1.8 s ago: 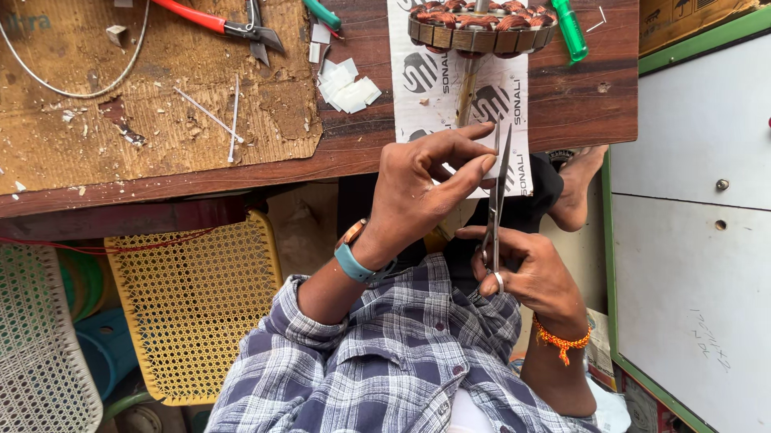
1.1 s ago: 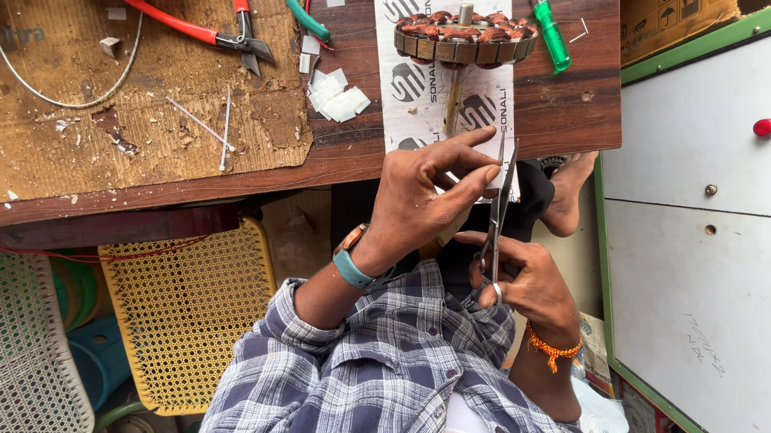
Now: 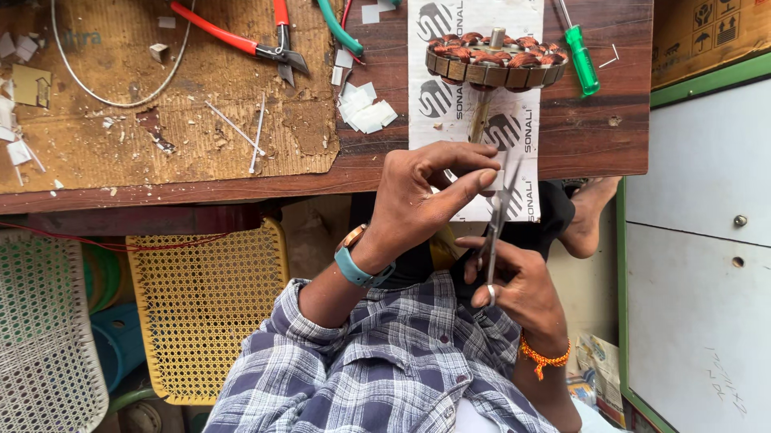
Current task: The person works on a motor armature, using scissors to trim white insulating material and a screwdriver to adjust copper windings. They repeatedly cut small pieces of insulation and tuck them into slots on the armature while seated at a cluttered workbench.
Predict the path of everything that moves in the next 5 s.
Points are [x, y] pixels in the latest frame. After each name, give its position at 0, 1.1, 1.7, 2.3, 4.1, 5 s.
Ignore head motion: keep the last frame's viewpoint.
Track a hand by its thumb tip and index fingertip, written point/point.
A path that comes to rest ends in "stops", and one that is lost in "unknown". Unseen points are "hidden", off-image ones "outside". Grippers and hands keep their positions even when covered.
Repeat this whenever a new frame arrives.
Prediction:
metal scissors: [498, 224] [495, 228] [495, 235] [611, 3] hidden [620, 30]
small white insulation piece: [496, 172] [496, 180] [487, 171] [487, 331] hidden hidden
left hand: [483, 175]/[489, 165] [487, 182]/[491, 177] [482, 174]/[486, 166] [481, 321]/[489, 318] [401, 228]/[402, 221] [432, 183]/[443, 173]
right hand: [472, 305]/[462, 242] [473, 308]/[460, 255] [464, 305]/[467, 284] [612, 73]/[656, 34] [431, 227]/[443, 206] [455, 158]/[452, 159]

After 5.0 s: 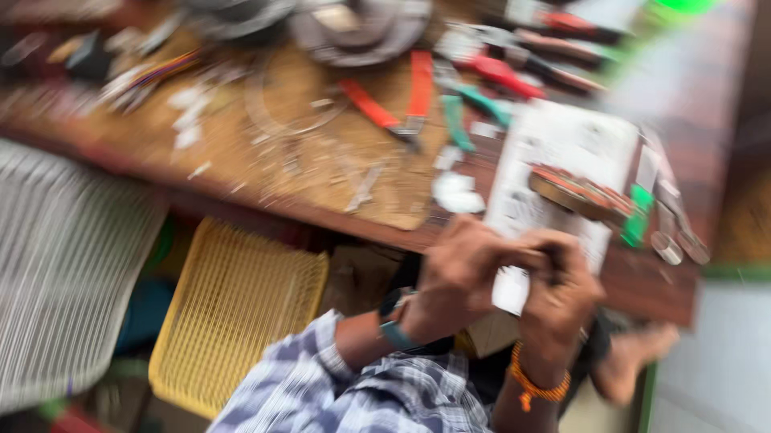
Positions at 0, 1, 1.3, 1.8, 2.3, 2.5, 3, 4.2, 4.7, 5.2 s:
small white insulation piece: hidden [550, 295] [591, 316] [611, 337] [597, 333] [594, 331] [575, 300] [584, 289] [584, 319] [590, 326]
left hand: [507, 257]/[523, 250] [542, 293]/[549, 287] [577, 321]/[585, 310] [588, 338]/[615, 329] [582, 341]/[593, 330] [573, 333]/[591, 326] [551, 303]/[564, 299] [563, 287]/[574, 282] [570, 322]/[586, 302] [583, 336]/[587, 315]
right hand: [531, 243]/[528, 243] [554, 293]/[567, 287] [581, 321]/[608, 314] [596, 337]/[627, 335] [584, 328]/[615, 339] [583, 330]/[611, 336] [576, 303]/[591, 294] [583, 291]/[596, 285] [587, 315]/[590, 313] [599, 327]/[589, 322]

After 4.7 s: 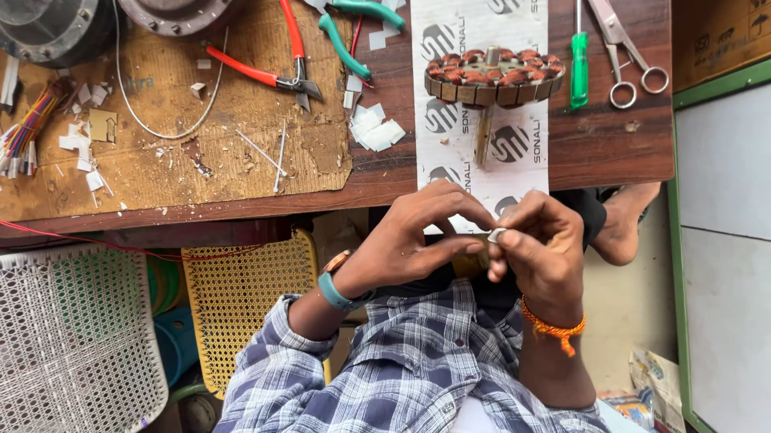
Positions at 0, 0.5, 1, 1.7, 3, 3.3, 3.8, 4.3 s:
small white insulation piece: [496, 236] [507, 240] [614, 206] [502, 119] [495, 105] [475, 114] [483, 118] [530, 79]
copper-wound motor armature: [493, 79] [493, 79] [511, 70] [482, 69] [471, 45] [477, 53] [484, 49] [489, 56]
left hand: [479, 246]/[487, 221] [498, 255]/[495, 232] [498, 86]/[522, 1] [488, 103]/outside [480, 89]/[493, 12] [472, 84]/[484, 54] [482, 97]/[488, 56] [500, 98]/[503, 58]
right hand: [504, 229]/[506, 225] [517, 237]/[511, 234] [625, 213]/[624, 209] [506, 110]/[515, 115] [496, 96]/[506, 97] [484, 108]/[495, 110] [488, 112]/[498, 111] [530, 78]/[552, 75]

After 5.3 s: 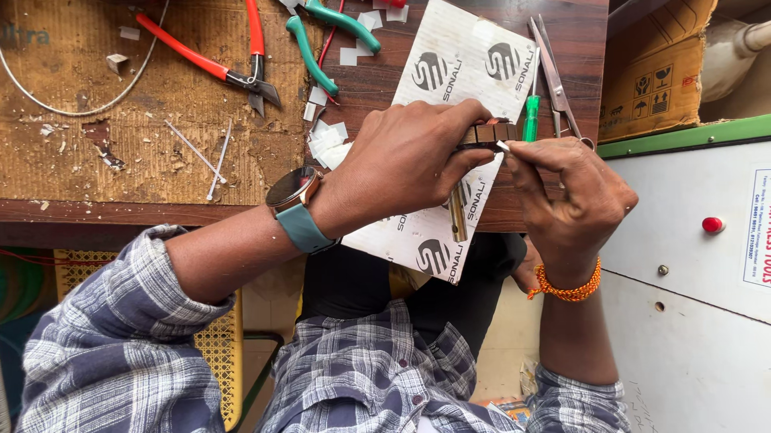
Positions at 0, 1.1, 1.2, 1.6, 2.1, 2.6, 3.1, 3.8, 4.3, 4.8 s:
small white insulation piece: [502, 147] hidden hidden hidden [488, 180] [474, 177] [479, 169] [487, 157] stops
copper-wound motor armature: [477, 136] [479, 143] [479, 146] [471, 164] [477, 162] [470, 162] [470, 176] [458, 144] [460, 143] [465, 140]
left hand: [489, 157]/[482, 119] [481, 172]/[461, 132] [480, 172]/[460, 132] [468, 196]/[479, 145] [485, 202]/[488, 132] [484, 187]/[460, 140] [453, 213]/[486, 136] [459, 171]/[469, 105] [458, 169]/[467, 109] [460, 166]/[475, 108]
right hand: [507, 149]/[523, 147] [494, 158]/[486, 152] [492, 161]/[482, 152] [465, 188]/[494, 165] [487, 180]/[501, 141] [486, 173]/[502, 140] [491, 200]/[510, 162] [495, 168]/[513, 161] [475, 165]/[494, 160] [479, 152]/[504, 151]

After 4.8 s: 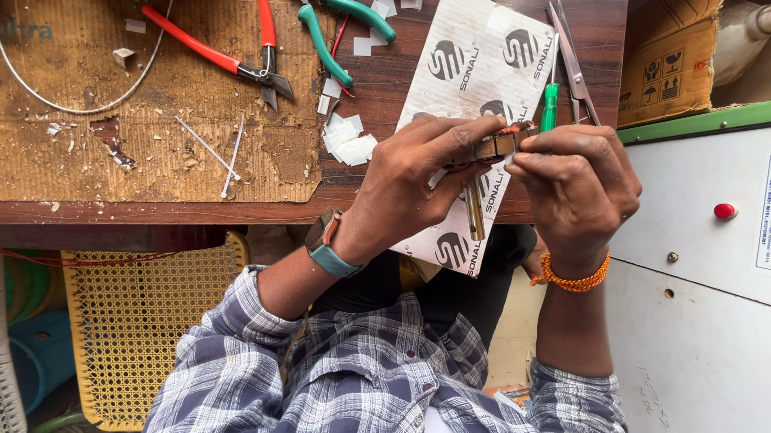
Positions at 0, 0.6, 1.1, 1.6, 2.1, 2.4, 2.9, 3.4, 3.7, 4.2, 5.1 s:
copper-wound motor armature: [485, 147] [492, 166] [493, 164] [488, 169] [485, 179] [482, 178] [483, 173] [482, 171] [489, 176] [477, 169] [509, 141]
left hand: [480, 172]/[497, 115] [481, 187]/[502, 140] [486, 216]/[492, 150] [492, 208]/[484, 165] [478, 225]/[482, 167] [474, 228]/[478, 177] [490, 216]/[474, 170] [492, 213]/[481, 174] [492, 215]/[486, 172] [492, 213]/[506, 184] [484, 160]/[519, 127]
right hand: [498, 157]/[525, 156] [504, 185]/[543, 163] [501, 188]/[524, 143] [484, 208]/[510, 164] [500, 215]/[521, 170] [485, 228]/[507, 186] [490, 211]/[506, 181] [495, 213]/[509, 185] [489, 216]/[522, 168] [491, 175]/[512, 151] [577, 137]/[559, 109]

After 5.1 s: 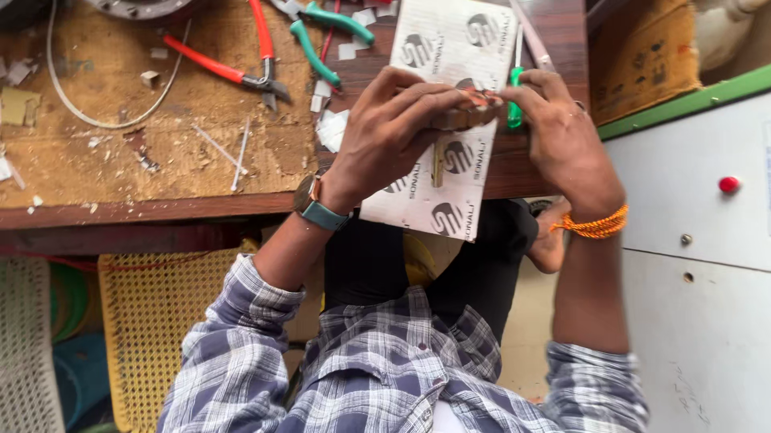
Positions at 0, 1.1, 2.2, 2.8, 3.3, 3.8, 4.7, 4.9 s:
copper-wound motor armature: [460, 111] [456, 110] [452, 113] [457, 113] [456, 104] [455, 105] [457, 104] [444, 106]
green-handled screwdriver: [516, 82] [542, 181] [520, 187] [575, 142] [571, 135] [545, 142] [594, 86] [523, 51]
left hand: [445, 134]/[462, 94] [456, 151]/[464, 98] [469, 150]/[475, 102] [467, 148]/[469, 100] [452, 136]/[472, 94] [467, 151]/[482, 93] [444, 158]/[467, 80] [438, 141]/[439, 50]
right hand: [531, 110]/[511, 87] [532, 178]/[647, 181] [504, 174]/[530, 164] [554, 138]/[576, 125] [551, 124]/[577, 112] [528, 130]/[551, 115] [562, 69]/[565, 56] [497, 53]/[505, 37]

